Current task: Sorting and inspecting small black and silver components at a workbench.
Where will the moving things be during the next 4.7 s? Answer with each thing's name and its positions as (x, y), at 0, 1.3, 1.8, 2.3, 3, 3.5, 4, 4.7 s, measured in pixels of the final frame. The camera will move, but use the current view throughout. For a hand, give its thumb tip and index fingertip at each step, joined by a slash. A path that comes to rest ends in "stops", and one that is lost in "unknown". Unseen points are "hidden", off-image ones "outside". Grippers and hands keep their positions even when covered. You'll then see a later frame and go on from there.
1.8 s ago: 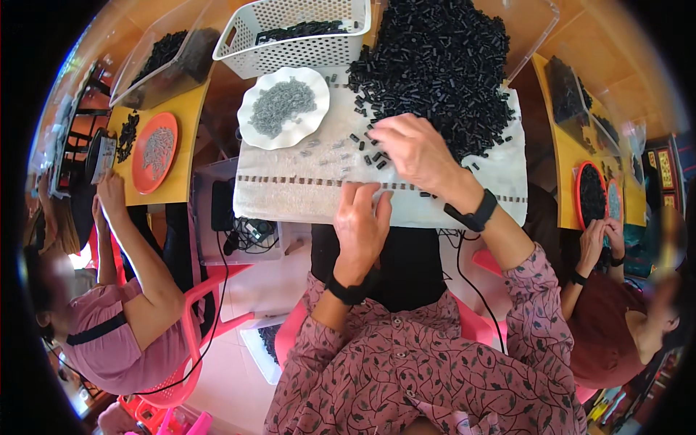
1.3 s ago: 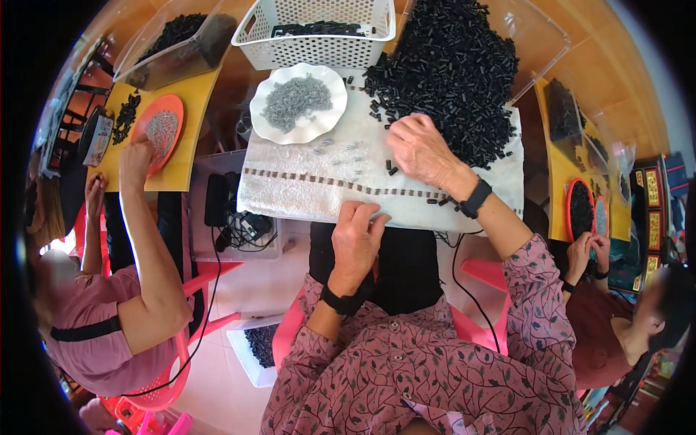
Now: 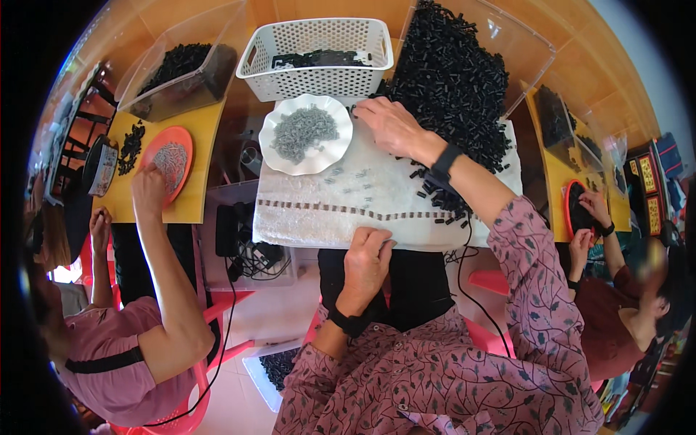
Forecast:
right hand: (372, 126)/(357, 115) (387, 157)/(373, 147) (433, 139)/(428, 134) (418, 189)/(406, 178) (449, 225)/(475, 197) (447, 183)/(456, 164) (490, 177)/(496, 160) (465, 171)/(462, 157)

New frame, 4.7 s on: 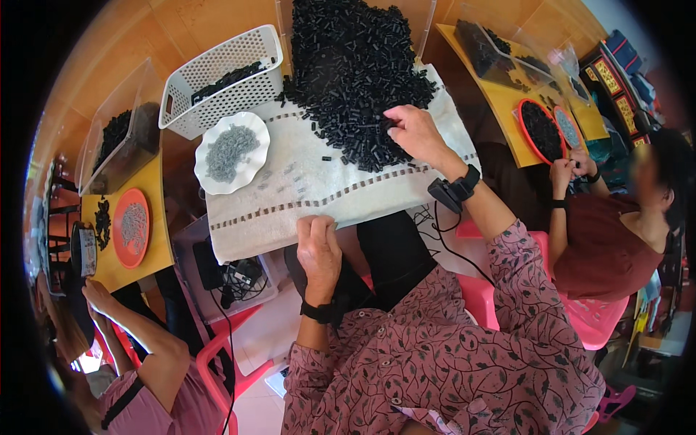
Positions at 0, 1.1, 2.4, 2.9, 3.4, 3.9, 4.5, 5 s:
small black plastic piece: hidden (383, 184) (383, 184) (378, 189) (372, 198) (351, 217) (331, 230) (332, 225)
small black clip piece: hidden hidden hidden hidden hidden (348, 224) (333, 227) (321, 230)
left hand: (329, 225)/(329, 221) (330, 224)/(330, 219) (329, 226)/(331, 221) (329, 226)/(331, 222) (331, 227)/(329, 223) (343, 231)/(344, 224) (322, 232)/(331, 226) (311, 231)/(314, 222)
right hand: (394, 129)/(388, 115) (393, 151)/(390, 135) (398, 166)/(395, 162) (386, 190)/(386, 185) (379, 200)/(383, 194) (359, 223)/(361, 218) (343, 237)/(342, 233) (340, 228)/(340, 222)

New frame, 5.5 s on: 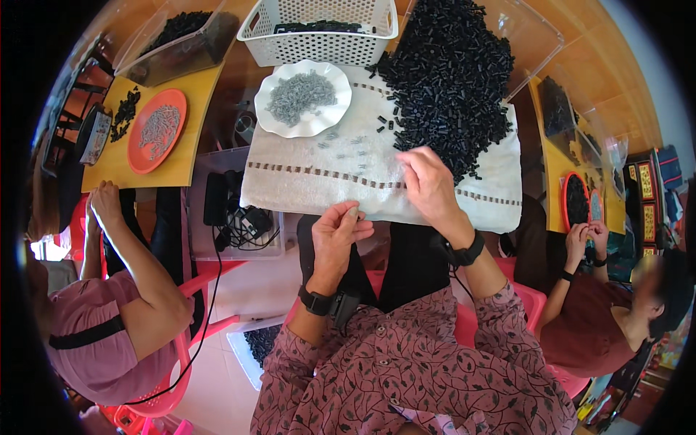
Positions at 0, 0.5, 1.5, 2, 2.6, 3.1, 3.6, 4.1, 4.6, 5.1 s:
small black plastic piece: hidden hidden hidden (404, 184) (401, 204) (449, 205) (421, 214) (399, 223) (399, 214) (403, 177)
small black clip piece: (360, 214) hidden hidden hidden (377, 221) (380, 217) (383, 213) (375, 218) (373, 221) (365, 216)
right hand: (407, 167)/(401, 159) (383, 136)/(372, 125) (421, 162)/(424, 156) (411, 189)/(407, 178) (405, 207)/(403, 202) (446, 210)/(446, 205) (427, 218)/(424, 209) (404, 228)/(402, 216) (401, 224)/(402, 214) (405, 181)/(405, 173)

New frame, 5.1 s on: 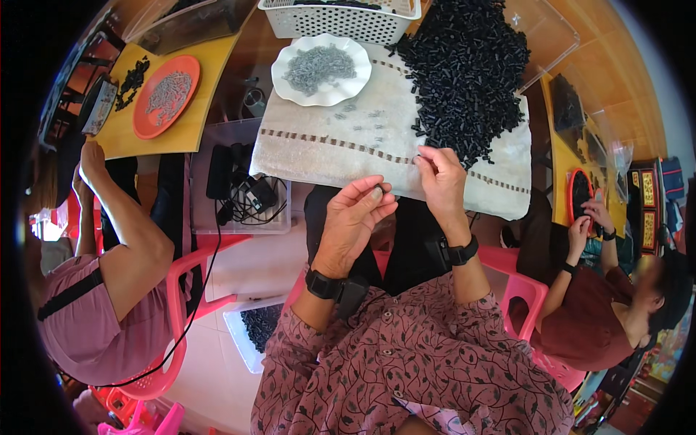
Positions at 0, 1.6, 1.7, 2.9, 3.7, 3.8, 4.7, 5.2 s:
small silver spring: hidden (398, 177) (397, 177) (380, 187) hidden hidden hidden hidden
small black plastic piece: hidden hidden hidden hidden (413, 152) (413, 152) (414, 153) (413, 167)
left hand: (374, 191)/(380, 178) (373, 194)/(374, 173) (374, 194)/(374, 173) (362, 188)/(366, 173) (367, 191)/(374, 177) stops
right hand: (420, 159)/(420, 150) (400, 178)/(400, 172) (401, 180)/(400, 173) (386, 192)/(385, 184) (386, 198)/(390, 194) (389, 199)/(391, 192) (421, 158)/(416, 147) (417, 173)/(417, 170)

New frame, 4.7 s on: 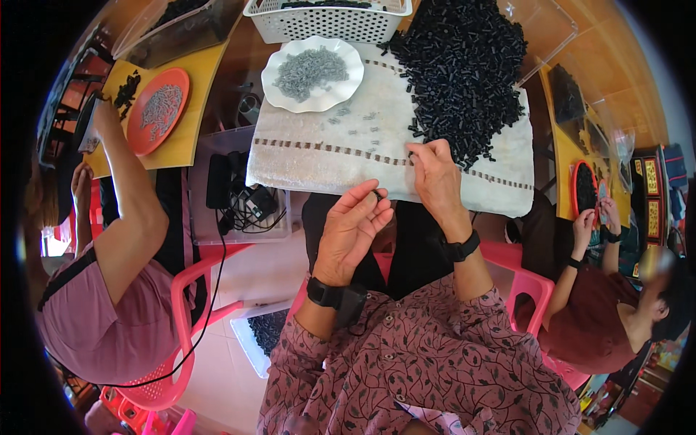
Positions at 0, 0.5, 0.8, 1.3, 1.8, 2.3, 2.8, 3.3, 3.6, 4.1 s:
small black plastic piece: (411, 154) (410, 169) (396, 187) (383, 197) (382, 201) stops
right hand: (419, 159)/(413, 148) (415, 174)/(415, 171) (404, 192)/(402, 183) (392, 200)/(391, 194) (391, 205)/(392, 200) (389, 208)/(391, 203) stops

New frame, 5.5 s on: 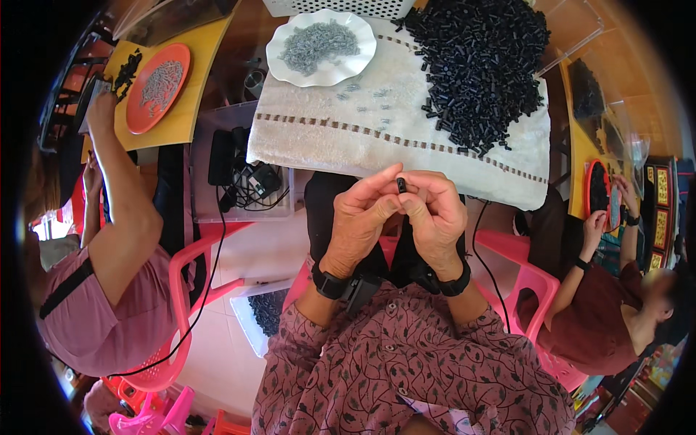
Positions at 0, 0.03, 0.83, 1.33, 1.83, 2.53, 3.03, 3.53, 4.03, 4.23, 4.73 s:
small black clip piece: (401, 185) (400, 185) (390, 187) (388, 184) (390, 185) (390, 188) (391, 187) (402, 191) (400, 187) (402, 188) (386, 184)
left hand: (395, 201)/(396, 165) (394, 200)/(395, 165) (378, 190)/(388, 169) (375, 185)/(385, 169) (378, 186)/(388, 171) (378, 188)/(389, 172) (381, 190)/(388, 161) (403, 214)/(401, 170) (399, 209)/(397, 171) (395, 206)/(396, 169) (376, 187)/(386, 164)
right hand: (401, 194)/(409, 176) (400, 193)/(409, 176) (393, 199)/(409, 183) (394, 195)/(404, 190) (396, 197)/(402, 194) (389, 201)/(407, 184) (389, 200)/(399, 178) (400, 203)/(411, 182) (398, 197)/(407, 182) (402, 200)/(410, 183) (466, 237)/(470, 215)

